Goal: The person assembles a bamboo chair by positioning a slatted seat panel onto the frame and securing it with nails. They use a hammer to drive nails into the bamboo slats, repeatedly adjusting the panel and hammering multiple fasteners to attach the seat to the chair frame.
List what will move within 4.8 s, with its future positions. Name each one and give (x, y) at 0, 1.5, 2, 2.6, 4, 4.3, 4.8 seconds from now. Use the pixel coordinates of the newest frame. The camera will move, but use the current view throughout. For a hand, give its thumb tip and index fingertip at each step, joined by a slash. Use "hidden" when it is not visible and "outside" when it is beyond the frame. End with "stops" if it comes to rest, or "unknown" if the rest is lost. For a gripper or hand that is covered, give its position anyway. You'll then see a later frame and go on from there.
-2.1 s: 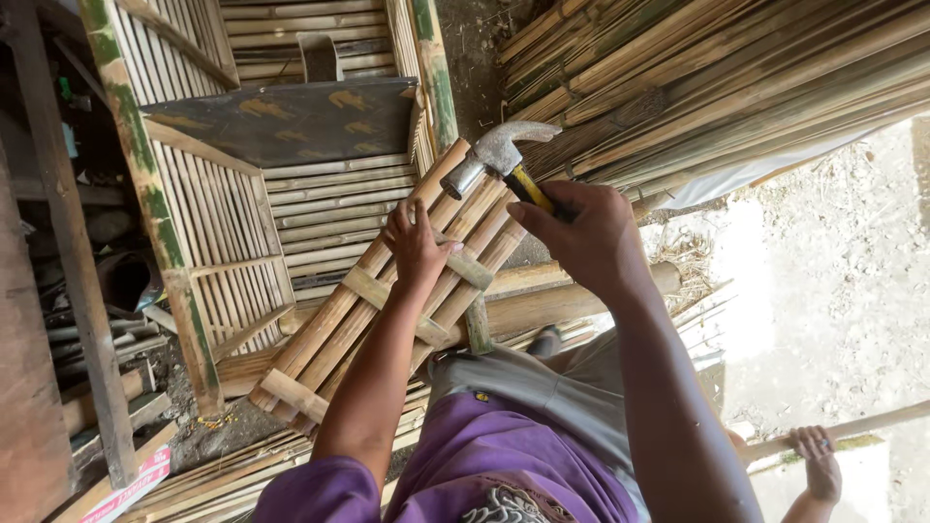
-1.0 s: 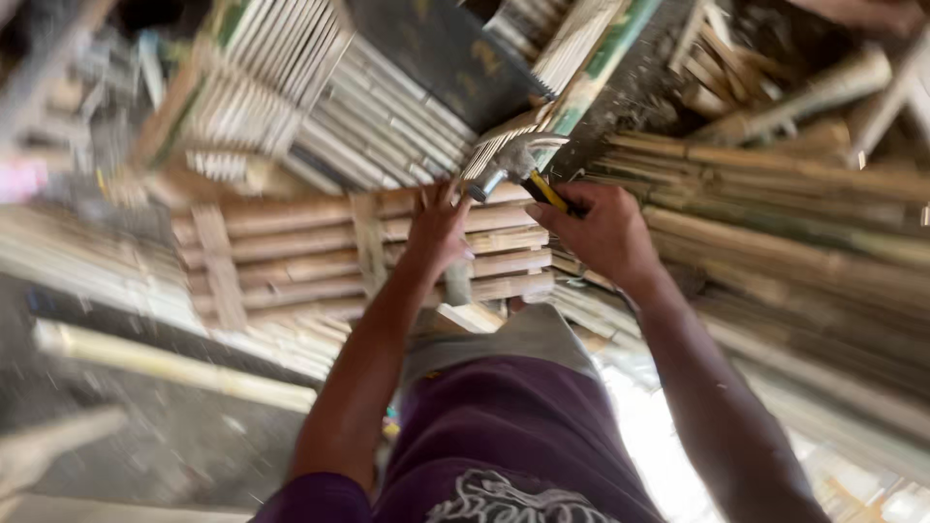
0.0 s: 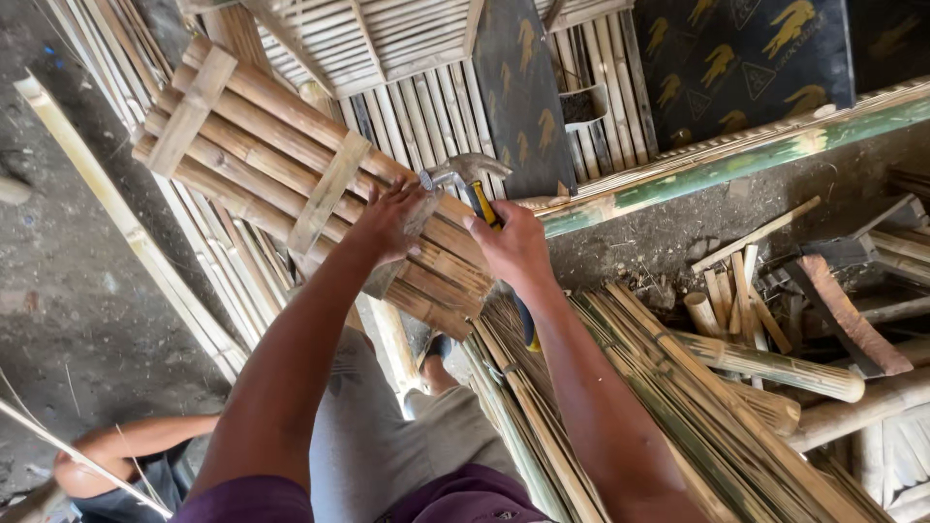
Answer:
claw hammer with yellow and black handle: (481, 200) (453, 167) (459, 176) (404, 166) (825, 133) (882, 106) outside
slatted bamboo panel with three crosspieces: (323, 192) (323, 191) (323, 196) (332, 201) (703, 144) (755, 112) (884, 73)
left hand: (421, 253)/(429, 188) (426, 233)/(411, 214) (395, 221)/(371, 204) (287, 220)/(302, 218) (634, 168)/(642, 160) (683, 140)/(693, 134) (812, 109)/(813, 111)
right hand: (469, 223)/(479, 225) (443, 190)/(462, 190) (442, 201)/(463, 191) (396, 194)/(396, 168) (811, 164)/(801, 135) (868, 135)/(864, 102) outside

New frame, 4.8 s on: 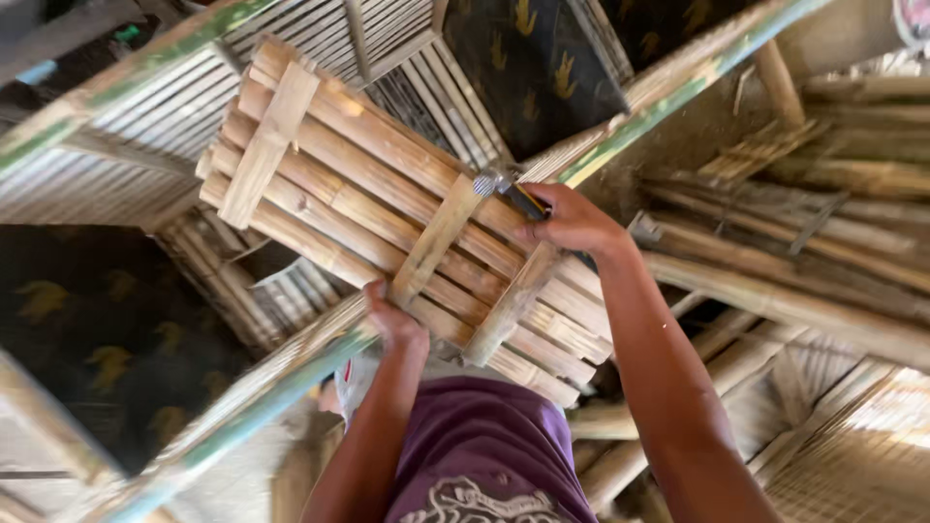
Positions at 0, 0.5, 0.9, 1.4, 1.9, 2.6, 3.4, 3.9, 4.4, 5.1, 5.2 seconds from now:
claw hammer with yellow and black handle: (525, 200) (572, 134) (605, 12) outside outside outside outside outside outside outside outside
slatted bamboo panel with three crosspieces: (414, 232) (474, 175) (506, 56) outside outside outside outside outside outside outside outside
left hand: (375, 277)/(394, 264) (434, 239)/(441, 225) (454, 123)/(460, 114) (416, 18)/(412, 37) outside outside outside outside outside outside outside
right hand: (516, 232)/(512, 196) (571, 169)/(555, 131) (600, 49)/(590, 24) outside (592, 7)/(603, 3) outside outside outside outside outside outside

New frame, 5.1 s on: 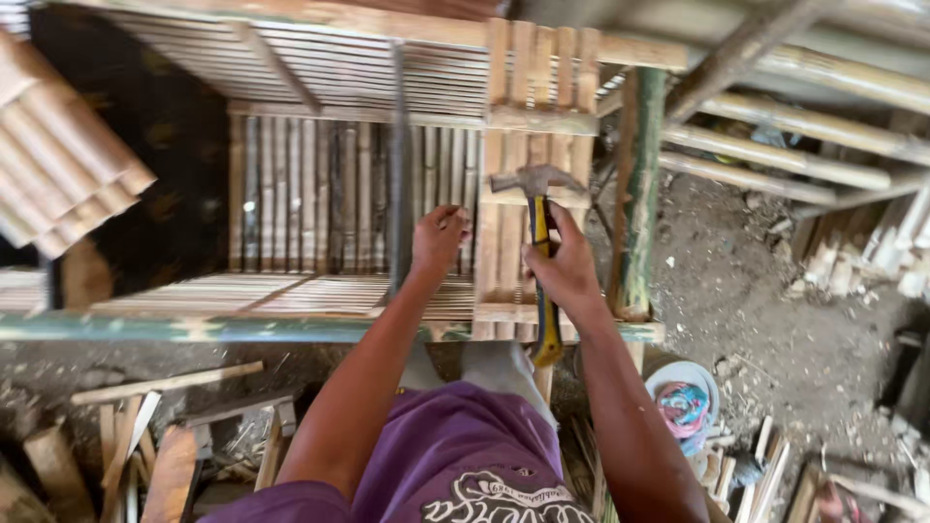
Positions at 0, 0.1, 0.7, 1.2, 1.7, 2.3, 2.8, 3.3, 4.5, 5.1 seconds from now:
claw hammer with yellow and black handle: (539, 222) (495, 218) (136, 242) (33, 228) outside outside outside outside outside outside
left hand: (460, 214)/(464, 213) (433, 211)/(440, 213) (119, 246)/(127, 238) outside outside outside outside outside/(7, 202) outside outside
right hand: (527, 251)/(536, 235) (485, 255)/(492, 252) (189, 293)/(203, 276) (65, 267)/(99, 277) outside outside outside outside outside outside

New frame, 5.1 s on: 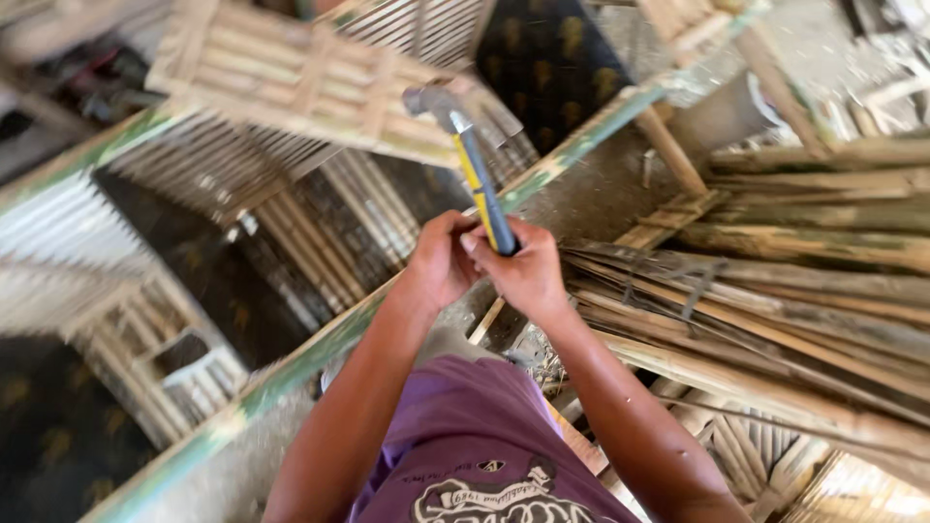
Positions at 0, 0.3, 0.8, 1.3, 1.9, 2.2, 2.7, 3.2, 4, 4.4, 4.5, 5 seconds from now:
claw hammer with yellow and black handle: (474, 171) (558, 153) (731, 102) outside outside outside outside outside outside outside outside outside
slatted bamboo panel with three crosspieces: (690, 22) (690, 22) (690, 22) (690, 22) (690, 22) (690, 22) outside outside stops
handful of small nails: (397, 268) (507, 228) (629, 160) (728, 16) hidden hidden hidden hidden hidden hidden hidden hidden
left hand: (467, 218)/(481, 228) (516, 210)/(536, 211) (630, 145)/(647, 150) (726, 1)/(733, 10) outside (639, 35)/(644, 34) (575, 55)/(580, 60) (571, 51)/(573, 61) (581, 20)/(576, 20) outside outside outside
right hand: (469, 240)/(472, 237) (530, 217)/(533, 214) (674, 142)/(673, 147) outside outside outside (653, 10)/(653, 3) (652, 3)/outside outside outside outside outside

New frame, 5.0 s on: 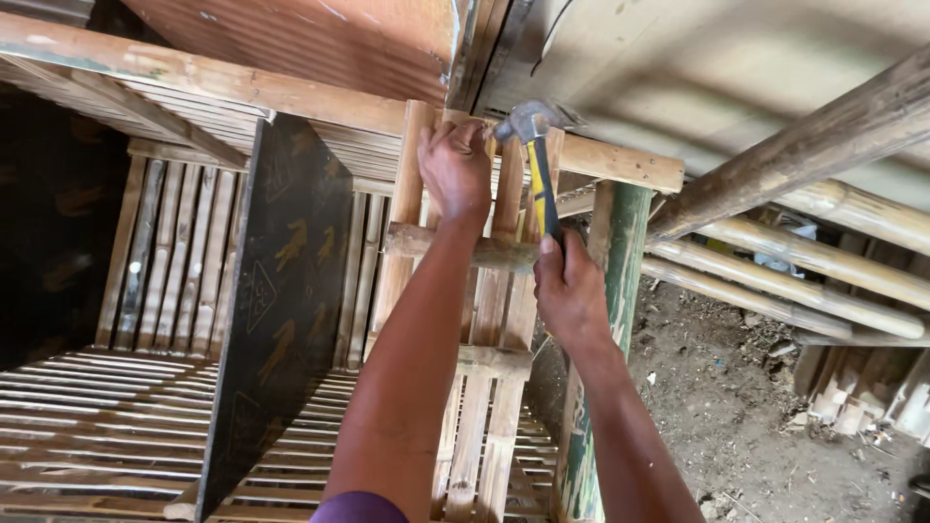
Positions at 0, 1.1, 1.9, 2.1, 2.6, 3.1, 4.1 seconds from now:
claw hammer with yellow and black handle: (541, 186) (527, 172) (547, 173) (570, 171) (538, 395) (510, 514) outside
handful of small nails: hidden hidden hidden hidden (462, 401) (472, 511) hidden
left hand: (477, 132)/(480, 129) (468, 153)/(469, 131) (471, 152)/(466, 140) (473, 132)/(467, 122) (445, 376)/(469, 364) (462, 482)/(485, 488) outside
right hand: (549, 243)/(550, 255) (542, 227)/(548, 239) (557, 206)/(561, 218) (565, 226)/(566, 242) (480, 441)/(489, 431) outside outside

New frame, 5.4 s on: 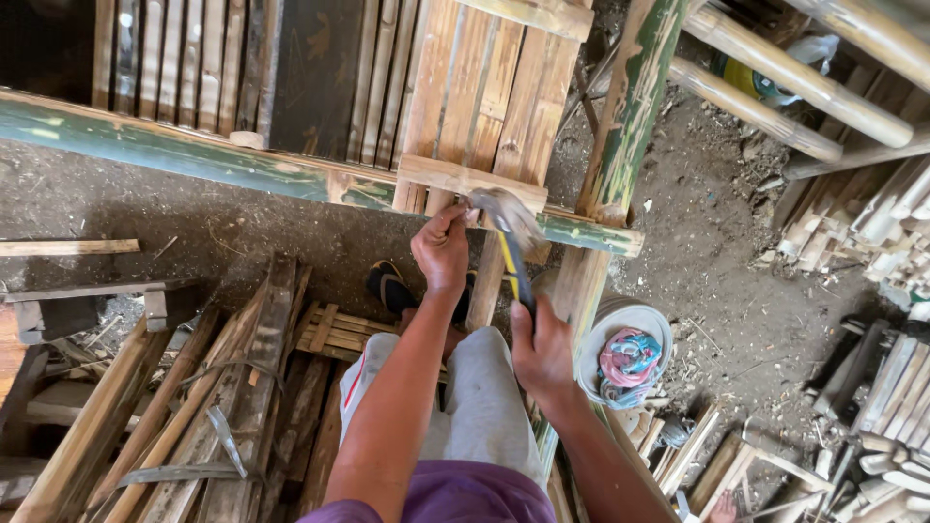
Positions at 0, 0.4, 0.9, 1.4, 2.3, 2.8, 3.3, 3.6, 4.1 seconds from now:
claw hammer with yellow and black handle: (511, 259) (514, 270) (517, 271) (527, 293) (493, 272) (284, 323) (277, 376) (305, 371) (337, 359)
left hand: (460, 215)/(459, 208) (468, 220)/(454, 202) (474, 226)/(459, 208) (476, 227)/(439, 202) (450, 225)/(436, 216) (173, 318)/(190, 311) (310, 389)/(315, 385) (366, 367)/(371, 366) (398, 339)/(392, 336)
right hand: (517, 308)/(524, 310) (519, 309)/(524, 310) (512, 313)/(517, 315) (509, 314)/(514, 309) (494, 312)/(499, 312) (267, 358)/(273, 346) (283, 385)/(282, 380) (313, 379)/(312, 382) (347, 364)/(343, 367)

